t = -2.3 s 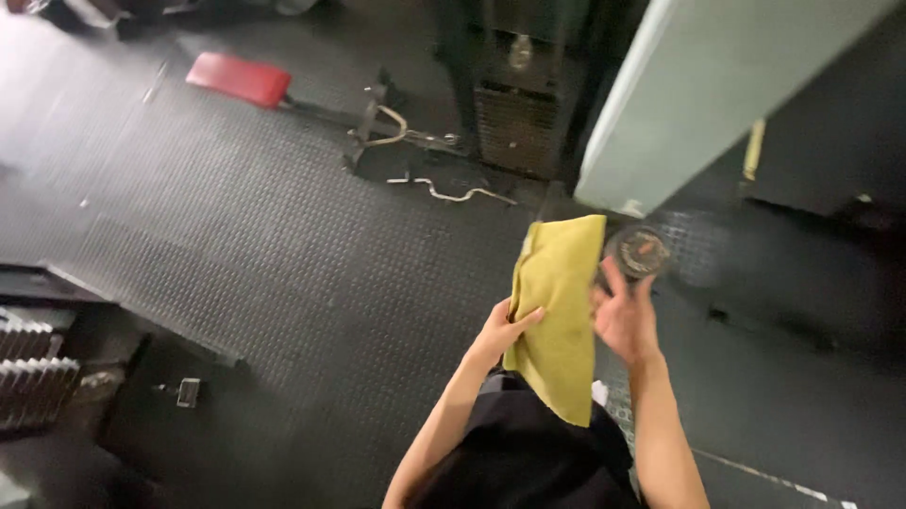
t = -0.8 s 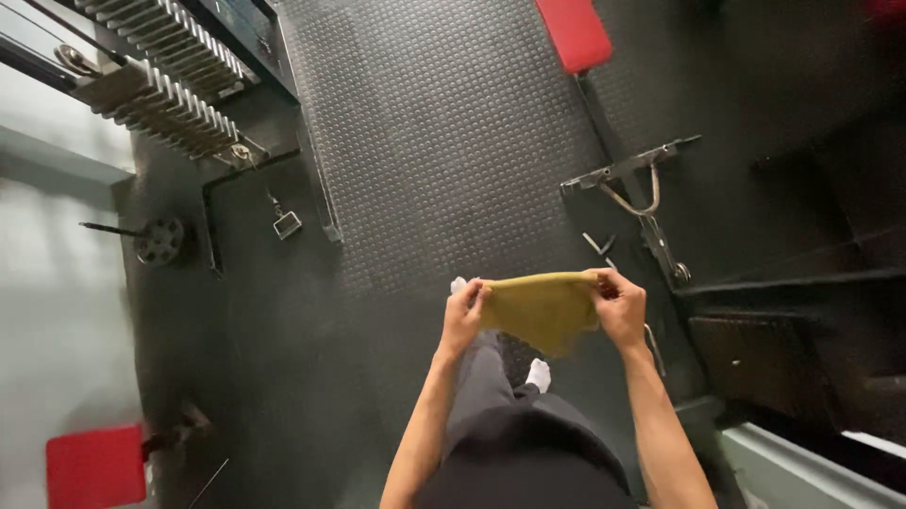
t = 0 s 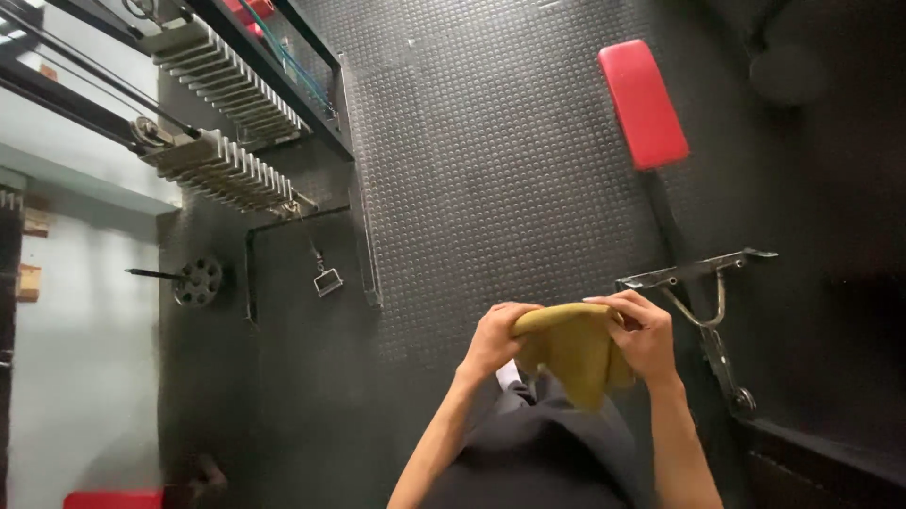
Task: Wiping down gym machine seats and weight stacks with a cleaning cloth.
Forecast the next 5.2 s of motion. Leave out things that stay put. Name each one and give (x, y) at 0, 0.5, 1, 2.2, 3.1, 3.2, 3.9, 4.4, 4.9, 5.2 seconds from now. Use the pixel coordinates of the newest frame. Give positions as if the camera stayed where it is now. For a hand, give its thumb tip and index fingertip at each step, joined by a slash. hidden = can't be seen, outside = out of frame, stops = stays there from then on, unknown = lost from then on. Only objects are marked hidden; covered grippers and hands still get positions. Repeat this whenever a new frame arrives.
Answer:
yellow cleaning cloth: (572, 346) (553, 189) (546, 92) (688, 56) outside outside outside outside outside outside
left hand: (527, 342)/(544, 309) (520, 203)/(522, 181) (555, 95)/(548, 85) (693, 37)/(698, 55) outside/(890, 27) outside/(900, 39) outside outside outside outside
right hand: (595, 321)/(590, 306) (580, 177)/(583, 154) (553, 109)/(557, 74) (692, 37)/(696, 54) outside outside outside outside outside outside

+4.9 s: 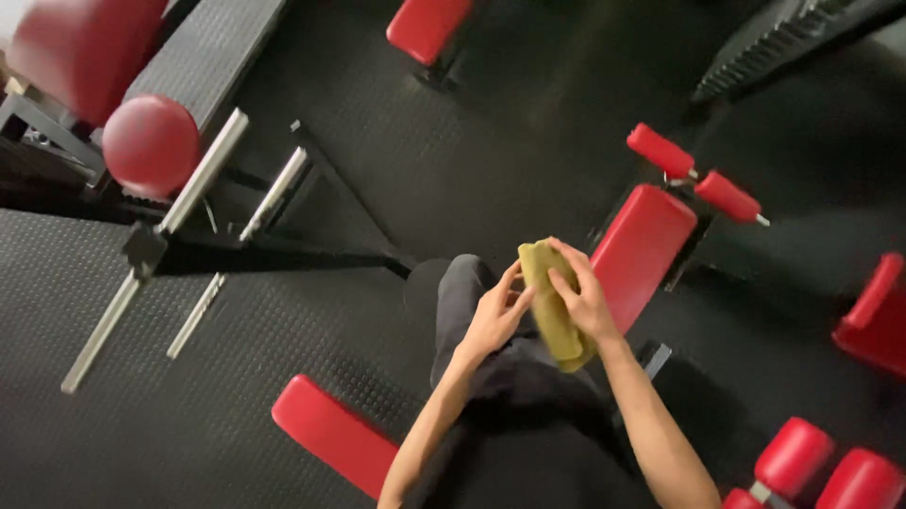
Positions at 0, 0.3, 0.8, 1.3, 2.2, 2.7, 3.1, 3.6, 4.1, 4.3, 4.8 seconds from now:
yellow cleaning cloth: (552, 304) (524, 208) (514, 91) (516, 68) (549, 175) (562, 217) (595, 250) (618, 273) (605, 273) (612, 273) (659, 228)
left hand: (533, 288)/(523, 258) (514, 193)/(505, 170) (505, 71)/(506, 51) (516, 41)/(516, 32) (568, 159)/(562, 149) (573, 207)/(573, 201) (600, 243)/(599, 237) (609, 264)/(614, 257) (601, 261)/(609, 258) (607, 257)/(611, 255) (654, 225)/(660, 219)
right hand: (549, 271)/(550, 242) (528, 187)/(545, 154) (520, 79)/(529, 87) (523, 59)/(530, 73) (570, 170)/(571, 177) (599, 209)/(611, 229) (621, 238)/(632, 252) (604, 270)/(629, 263) (600, 266)/(620, 260) (610, 261)/(634, 257) (657, 216)/(680, 211)

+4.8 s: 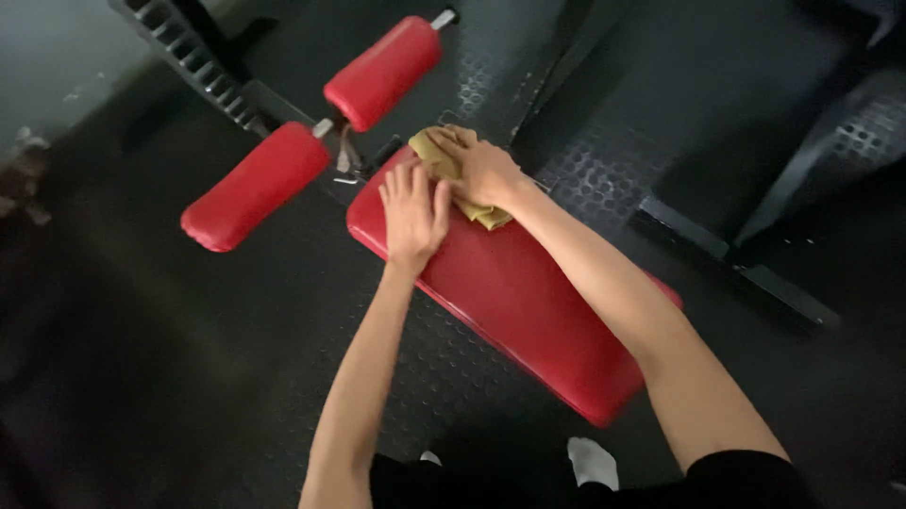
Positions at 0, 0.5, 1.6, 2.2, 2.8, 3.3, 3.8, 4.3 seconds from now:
yellow cleaning cloth: (460, 177) (481, 199) (482, 193) (540, 238) (517, 248) (510, 246) (426, 230) (546, 330)
left hand: (449, 182)/(437, 169) (455, 184)/(445, 155) (443, 185)/(427, 148) (437, 180)/(420, 142) (437, 176)/(434, 140) (415, 171)/(429, 145) (381, 151)/(405, 154) (433, 184)/(450, 190)
right hand: (435, 179)/(433, 139) (457, 197)/(454, 162) (462, 195)/(452, 153) (507, 248)/(491, 202) (476, 273)/(461, 219) (460, 270)/(463, 211) (375, 268)/(378, 218) (476, 342)/(486, 303)

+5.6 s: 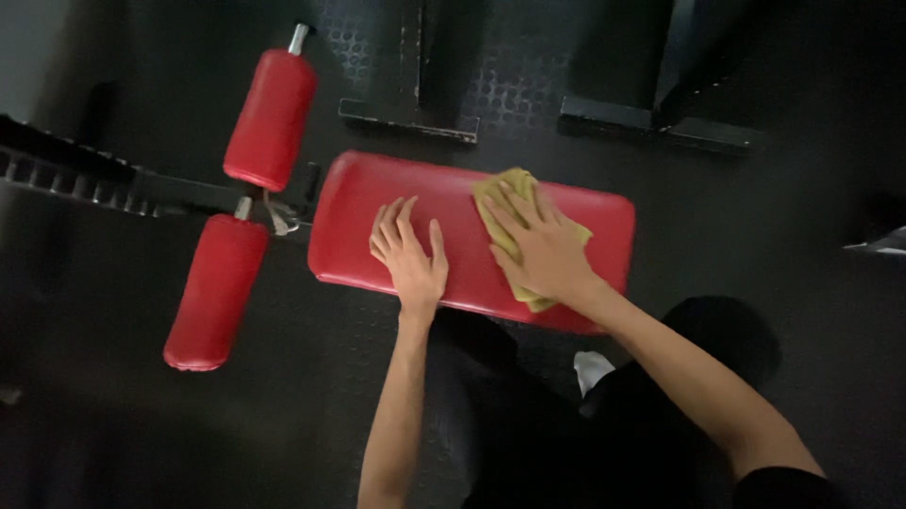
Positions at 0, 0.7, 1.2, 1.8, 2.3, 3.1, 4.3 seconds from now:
yellow cleaning cloth: (528, 238) (550, 281) (598, 220) (609, 280) (601, 213) outside outside
left hand: (437, 220)/(419, 197) (469, 256)/(441, 226) (474, 258)/(450, 227) (493, 238)/(458, 215) (472, 256)/(471, 233) (882, 452)/(756, 434) outside
right hand: (494, 249)/(490, 201) (508, 313)/(505, 271) (557, 219)/(579, 173) (568, 281)/(591, 225) (572, 221)/(576, 164) outside outside

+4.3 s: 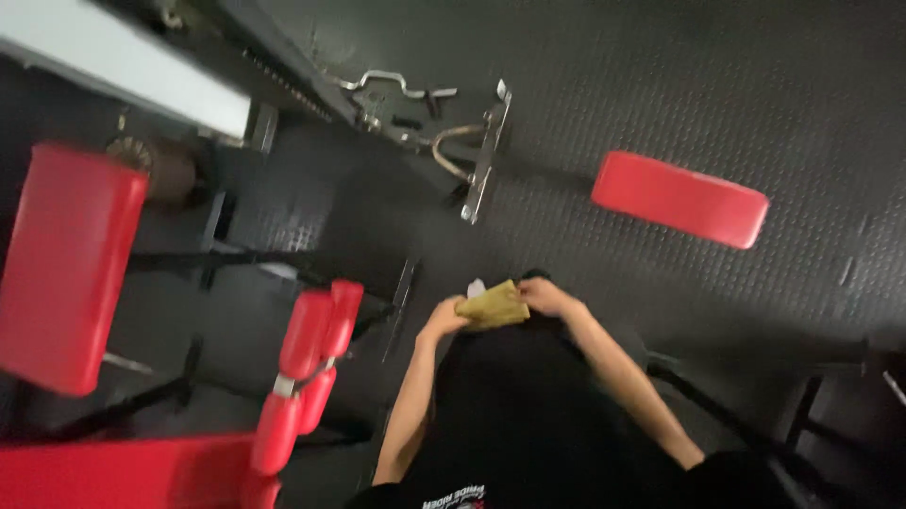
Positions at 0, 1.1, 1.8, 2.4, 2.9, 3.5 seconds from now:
yellow cleaning cloth: (493, 305) outside outside outside outside outside
left hand: (474, 320)/(470, 300) outside outside outside outside outside
right hand: (514, 301)/(516, 298) outside outside outside outside outside

